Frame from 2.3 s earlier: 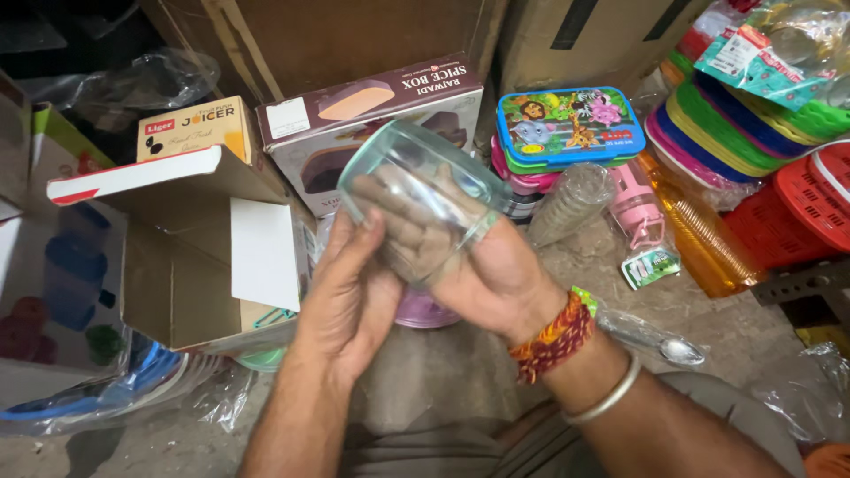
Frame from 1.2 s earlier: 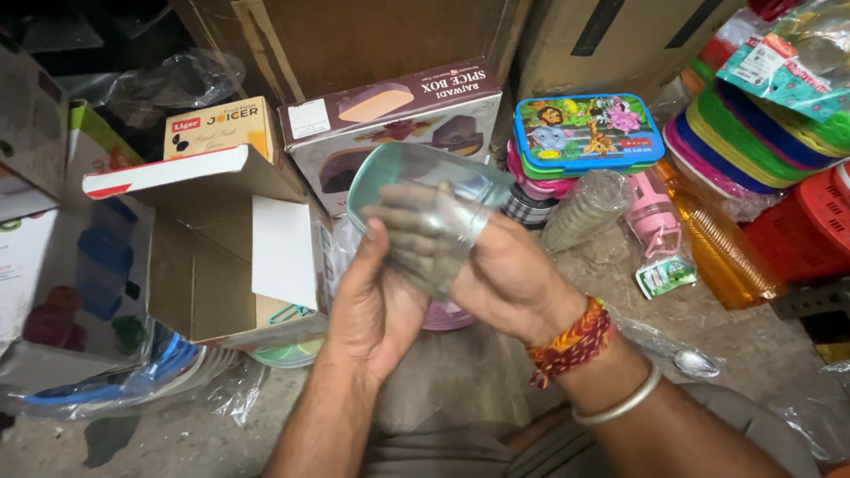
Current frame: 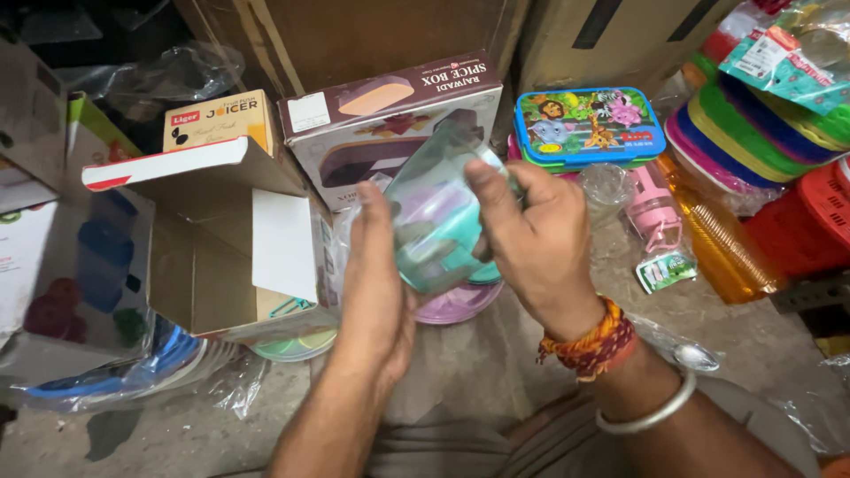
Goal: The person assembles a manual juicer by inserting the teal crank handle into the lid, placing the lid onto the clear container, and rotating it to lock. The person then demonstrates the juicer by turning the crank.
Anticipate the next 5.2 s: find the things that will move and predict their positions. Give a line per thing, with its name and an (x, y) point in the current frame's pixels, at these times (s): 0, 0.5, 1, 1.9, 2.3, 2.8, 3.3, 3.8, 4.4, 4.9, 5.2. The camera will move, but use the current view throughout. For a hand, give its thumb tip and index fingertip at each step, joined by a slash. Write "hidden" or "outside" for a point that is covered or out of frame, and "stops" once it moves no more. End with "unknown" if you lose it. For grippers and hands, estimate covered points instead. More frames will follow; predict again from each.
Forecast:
clear plastic container: (445, 212) (424, 212) (449, 223) (419, 211) (407, 196) (408, 185) (446, 206) (413, 221) (409, 218) (446, 232) (403, 211)
left hand: (363, 196)/(400, 195) (403, 217)/(373, 195) (491, 275)/(383, 199) (384, 199)/(419, 190) (409, 209)/(381, 180) (403, 215)/(374, 205) (403, 220)/(381, 189) (365, 208)/(399, 199) (357, 211)/(419, 208) (425, 219)/(421, 196) (351, 209)/(383, 186)
right hand: (474, 169)/(484, 220) (479, 177)/(470, 223) (511, 145)/(501, 210) (426, 207)/(454, 139) (431, 201)/(464, 131) (442, 215)/(467, 142) (446, 201)/(502, 123) (452, 193)/(440, 151) (413, 272)/(405, 207) (518, 161)/(471, 159) (438, 199)/(468, 151)

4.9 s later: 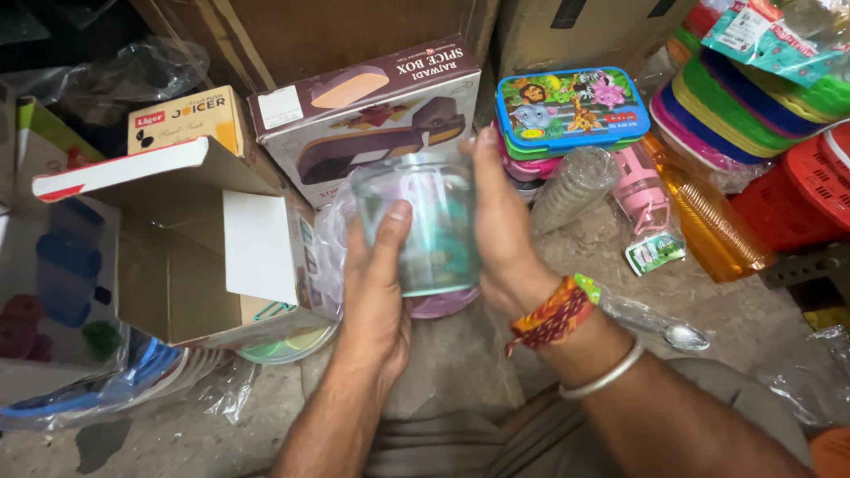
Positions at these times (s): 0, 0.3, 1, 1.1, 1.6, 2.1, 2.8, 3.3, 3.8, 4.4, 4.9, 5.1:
clear plastic container: (418, 223) (370, 204) (441, 222) (436, 223) (403, 191) (383, 197) (419, 194) (391, 218) (401, 199) (413, 249) (416, 258) (406, 229)
left hand: (392, 211)/(391, 187) (314, 205)/(350, 179) (380, 207)/(426, 196) (372, 206)/(414, 190) (430, 221)/(340, 164) (342, 198)/(354, 180) (360, 202)/(367, 184) (329, 192)/(371, 173) (323, 202)/(405, 187) (327, 200)/(397, 206) (346, 199)/(388, 205) (328, 199)/(363, 166)
right hand: (489, 145)/(443, 146) (402, 190)/(435, 137) (517, 115)/(473, 113) (511, 124)/(453, 131) (442, 162)/(478, 115) (407, 212)/(435, 131) (465, 156)/(456, 136) (441, 194)/(446, 130) (438, 198)/(464, 123) (450, 188)/(442, 173) (453, 196)/(449, 196) (448, 188)/(442, 207)

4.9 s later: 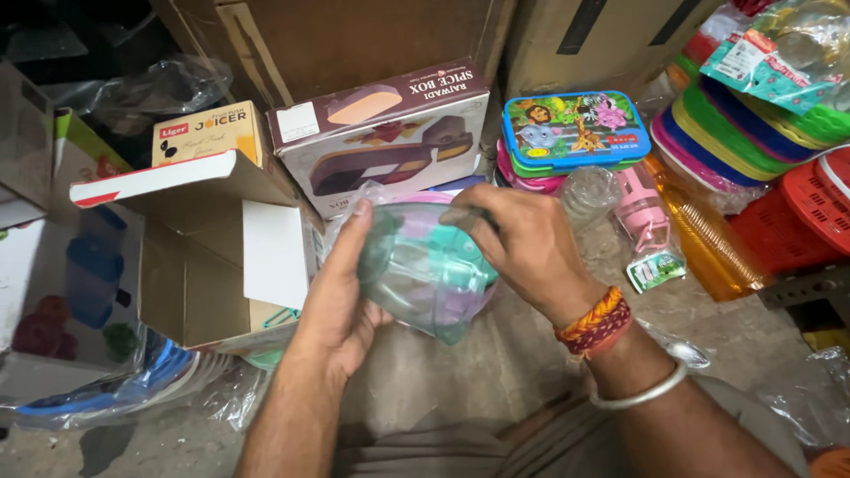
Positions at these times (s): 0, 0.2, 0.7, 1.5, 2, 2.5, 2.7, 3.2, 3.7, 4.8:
clear plastic container: (425, 268) (416, 240) (416, 234) (418, 261) (410, 254) (408, 258) (404, 241) (408, 270) (393, 221) (430, 201)
left hand: (360, 210)/(398, 217) (346, 209)/(377, 179) (345, 216)/(377, 183) (344, 200)/(391, 210) (329, 202)/(381, 209) (334, 203)/(380, 207) (329, 207)/(351, 182) (354, 214)/(374, 195) (313, 194)/(359, 193) (350, 208)/(364, 179)
right hand: (462, 210)/(457, 209) (456, 202)/(450, 220) (448, 212)/(437, 213) (462, 202)/(460, 202) (463, 207)/(463, 211) (463, 211)/(462, 216) (446, 225)/(434, 236) (447, 218)/(437, 221) (463, 191)/(473, 175) (497, 160)/(480, 195)

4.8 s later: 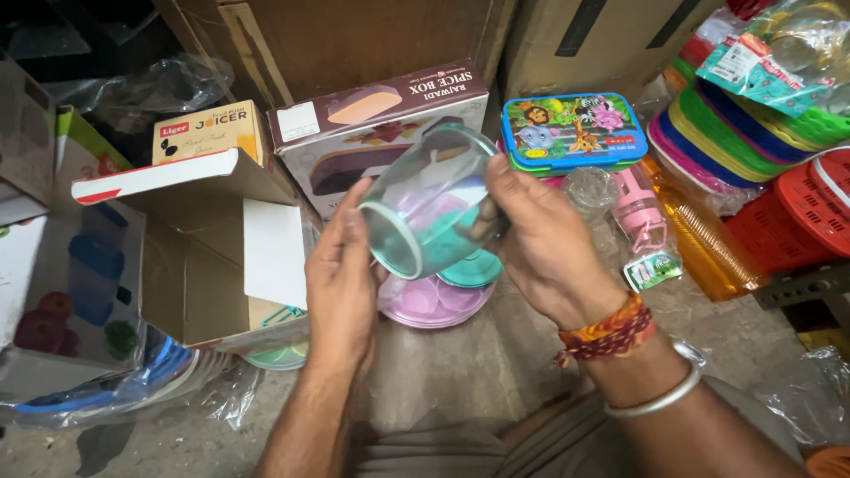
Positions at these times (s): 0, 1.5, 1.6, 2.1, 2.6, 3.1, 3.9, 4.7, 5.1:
clear plastic container: (434, 202) (397, 205) (397, 200) (403, 197) (423, 155) (415, 211) (355, 182) (349, 177) (388, 214)
teal blade shaft: (425, 242) (425, 242) (425, 242) (425, 242) (425, 242) (425, 242) (425, 242) (438, 211) (472, 150)
left hand: (355, 208)/(369, 180) (333, 208)/(374, 205) (329, 199)/(382, 193) (347, 216)/(379, 208) (332, 194)/(358, 189) (428, 261)/(369, 170) (395, 231)/(336, 225) (394, 226)/(341, 227) (420, 255)/(376, 253)
right hand: (501, 162)/(484, 197) (430, 291)/(417, 270) (432, 278)/(414, 259) (405, 276)/(386, 242) (454, 236)/(453, 219) (443, 262)/(438, 238) (458, 251)/(456, 228) (455, 228)/(456, 215) (504, 177)/(499, 168)

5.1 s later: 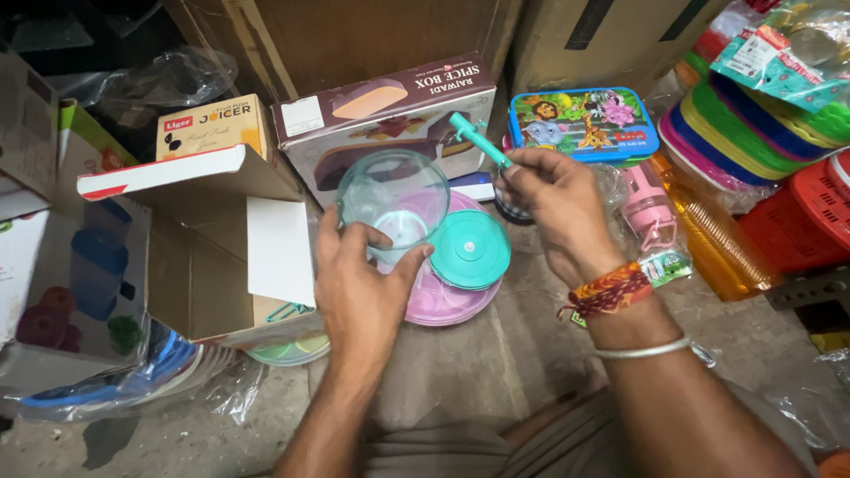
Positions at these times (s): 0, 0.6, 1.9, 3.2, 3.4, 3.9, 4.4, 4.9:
clear plastic container: (393, 206) (406, 227) (398, 226) (402, 226) (400, 226) (398, 222) hidden hidden
teal blade shaft: (479, 141) (421, 198) (406, 226) (401, 232) (401, 232) hidden hidden hidden
round teal lid: (469, 250) (469, 250) (469, 250) (462, 245) (482, 240) (444, 170) (395, 202) (392, 205)
left hand: (426, 248)/(381, 246) (424, 273)/(349, 209) (423, 273)/(346, 209) (441, 260)/(341, 205) (424, 245)/(338, 194) (394, 217)/(379, 192) (359, 211)/(376, 203) (389, 217)/(370, 202)
right hand: (512, 169)/(507, 160) (450, 189)/(441, 162) (421, 228)/(405, 210) (460, 293)/(458, 207) (480, 289)/(478, 204) (503, 144)/(445, 126) (459, 172)/(442, 140) (414, 278)/(428, 135)

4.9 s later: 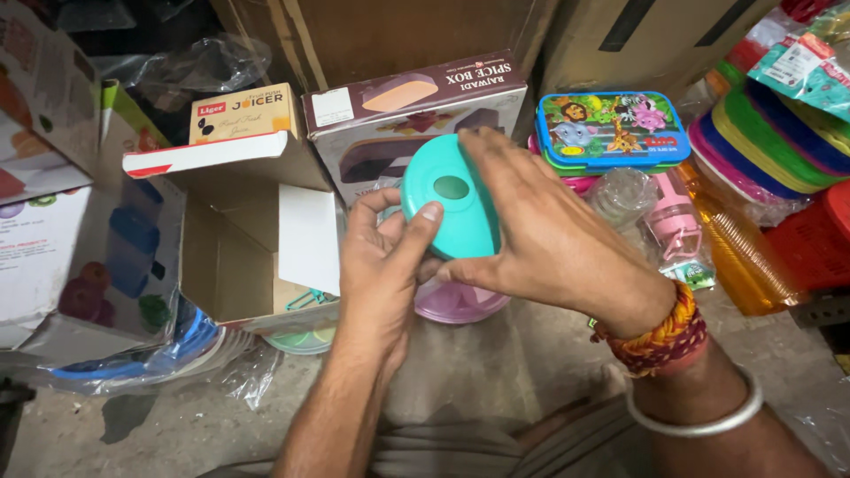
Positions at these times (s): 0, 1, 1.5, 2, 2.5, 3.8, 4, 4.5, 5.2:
clear plastic container: hidden (411, 232) (415, 248) (417, 253) stops
round teal lid: (456, 199) (446, 200) (427, 210) stops
left hand: (428, 214)/(408, 198) (459, 269)/(358, 204) (456, 261)/(371, 204) (456, 265)/(376, 206) (458, 268)/(379, 207) (457, 267)/(379, 208) stops
right hand: (450, 276)/(473, 134) (443, 255)/(454, 149) (438, 267)/(439, 164) (438, 269)/(435, 167) (438, 270)/(433, 175) (431, 270)/(435, 174) (430, 273)/(436, 177) (432, 276)/(434, 182) (426, 275)/(432, 185)

